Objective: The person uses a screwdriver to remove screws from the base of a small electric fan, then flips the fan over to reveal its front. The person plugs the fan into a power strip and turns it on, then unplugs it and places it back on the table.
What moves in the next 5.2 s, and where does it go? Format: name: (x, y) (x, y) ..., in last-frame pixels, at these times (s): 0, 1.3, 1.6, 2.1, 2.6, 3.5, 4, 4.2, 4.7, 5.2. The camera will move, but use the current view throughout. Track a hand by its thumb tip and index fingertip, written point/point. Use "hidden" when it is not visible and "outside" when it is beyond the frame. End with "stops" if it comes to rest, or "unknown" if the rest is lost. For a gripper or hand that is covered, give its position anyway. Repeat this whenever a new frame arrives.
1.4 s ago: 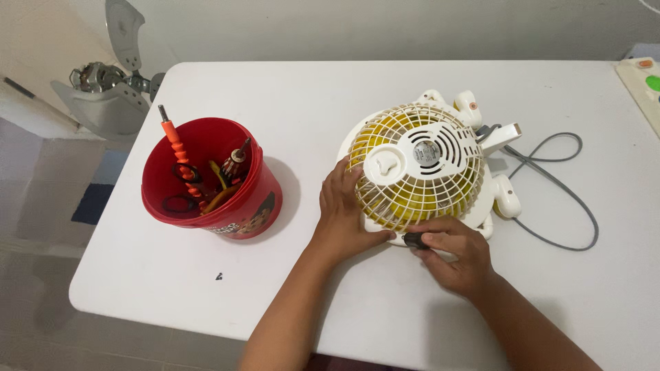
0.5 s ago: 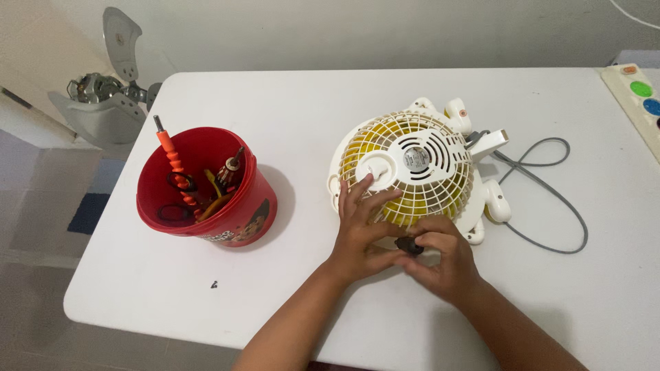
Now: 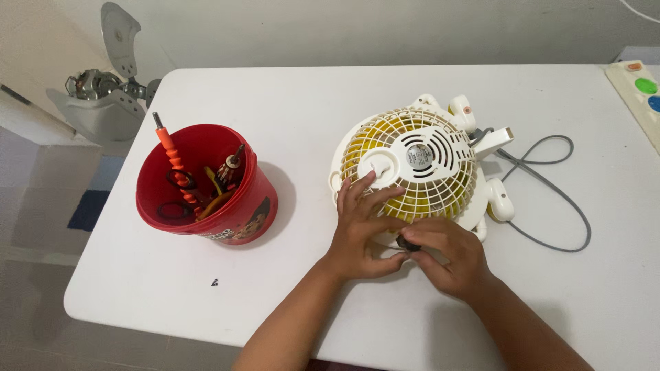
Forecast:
right hand: (411, 251)/(410, 233) (395, 256)/(413, 230) (409, 255)/(409, 231) (411, 245)/(414, 227) (411, 252)/(416, 228) (396, 250)/(414, 234) (420, 248)/(409, 228) (415, 249)/(416, 228) (407, 252)/(418, 226) (415, 249)/(410, 226)

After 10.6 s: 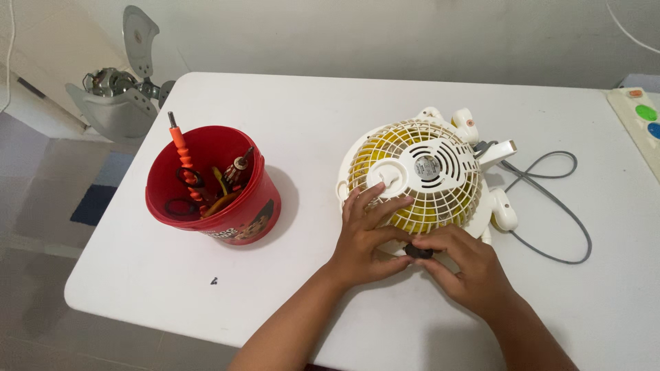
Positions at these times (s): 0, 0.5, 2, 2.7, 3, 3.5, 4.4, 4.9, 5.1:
right hand: (419, 265)/(420, 241) (410, 260)/(424, 238) (415, 257)/(426, 233) (429, 256)/(415, 234) (429, 256)/(420, 233) (417, 254)/(430, 231) (428, 260)/(421, 236) (414, 255)/(430, 231) (411, 254)/(429, 233)

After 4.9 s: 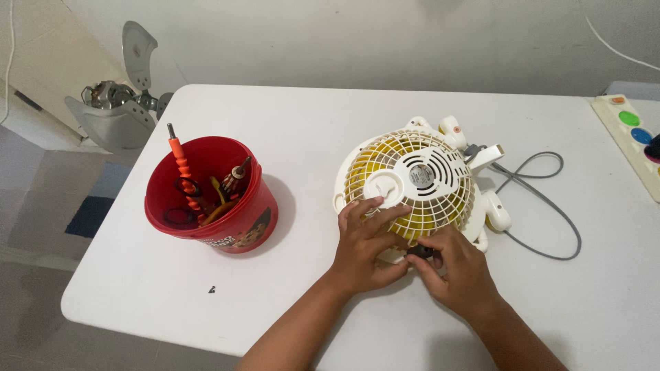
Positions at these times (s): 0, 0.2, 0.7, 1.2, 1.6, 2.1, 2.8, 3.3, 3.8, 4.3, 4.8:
small white fan with yellow blades: (411, 189) (411, 190) (414, 191) (414, 194) (413, 192) (411, 191) (410, 192) (406, 193) (408, 195) (414, 204) (408, 203)
black and yellow screwdriver: (420, 251) (420, 253) hidden hidden hidden hidden hidden hidden (503, 211) (558, 218) (591, 210)
left hand: (409, 262)/(401, 251) (410, 261)/(401, 249) (395, 259)/(404, 251) (393, 256)/(402, 250) (391, 256)/(402, 252) (390, 257)/(400, 251) (389, 255)/(400, 250) (386, 255)/(397, 251) (383, 250)/(391, 249) (381, 239)/(386, 232) (522, 261)/(519, 219)
right hand: (410, 261)/(425, 238) (407, 261)/(424, 239) (453, 274)/(434, 257) (440, 268)/(441, 261) (410, 269)/(439, 269) (440, 269)/(436, 262) (425, 262)/(429, 266) (406, 257)/(427, 257) (502, 217)/(507, 216) (542, 220)/(554, 223) (576, 205)/(590, 195)

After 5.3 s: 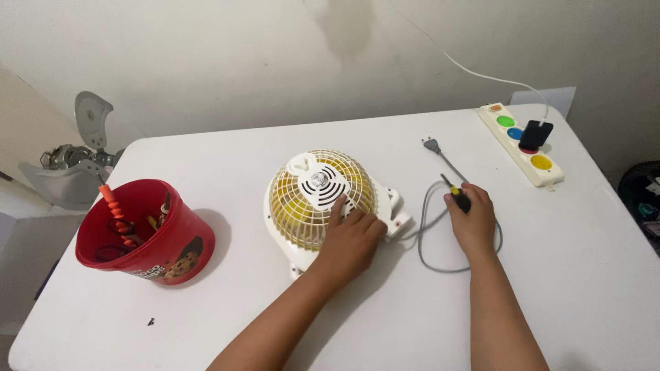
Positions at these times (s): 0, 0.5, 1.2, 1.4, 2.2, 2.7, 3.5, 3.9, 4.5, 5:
small white fan with yellow blades: (326, 208) (311, 201) (306, 190) (306, 190) (303, 185) stops
black and yellow screwdriver: (458, 196) (417, 207) (396, 210) (389, 215) (394, 217) (383, 220) (322, 227) (329, 234) (327, 225) (308, 248)
small black screws: (151, 322) (151, 322) (151, 322) (151, 322) hidden hidden (296, 236) (306, 241) (306, 240) hidden
left hand: (370, 235)/(378, 233) (303, 250)/(315, 243) (254, 234)/(254, 238) (250, 227)/(253, 227) (143, 313)/(147, 295) (148, 310)/(151, 306) (284, 238)/(281, 226) (291, 244)/(290, 229) (292, 238)/(290, 226) (267, 223)/(262, 211)
right hand: (445, 196)/(457, 191) (414, 212)/(420, 208) (388, 214)/(393, 204) (379, 220)/(382, 210) (396, 227)/(391, 216) (385, 233)/(387, 224) (300, 243)/(302, 232) (305, 246)/(321, 246) (305, 241)/(318, 236) (299, 257)/(301, 245)

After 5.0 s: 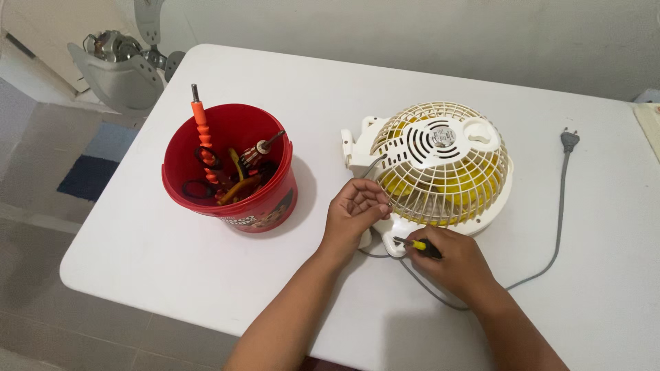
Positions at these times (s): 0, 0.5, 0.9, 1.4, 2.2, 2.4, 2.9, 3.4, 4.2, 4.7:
black and yellow screwdriver: (422, 246) (416, 251) (446, 237) (469, 239) (497, 214) (492, 215) (553, 204) (559, 208) (479, 217) (476, 219)
left hand: (384, 207)/(379, 191) (388, 209)/(384, 192) (394, 214)/(389, 197) (419, 236)/(413, 218) (421, 259)/(430, 238) (421, 260)/(430, 237) (415, 252)/(427, 237) (413, 258)/(419, 232) (426, 275)/(446, 235) (425, 277)/(444, 236)
right hand: (409, 254)/(412, 240) (407, 262)/(411, 244) (422, 243)/(426, 235) (433, 234)/(446, 232) (480, 220)/(495, 224) (476, 220)/(493, 216) (547, 222)/(564, 208) (566, 214)/(571, 196) (465, 224)/(478, 205) (461, 225)/(473, 207)

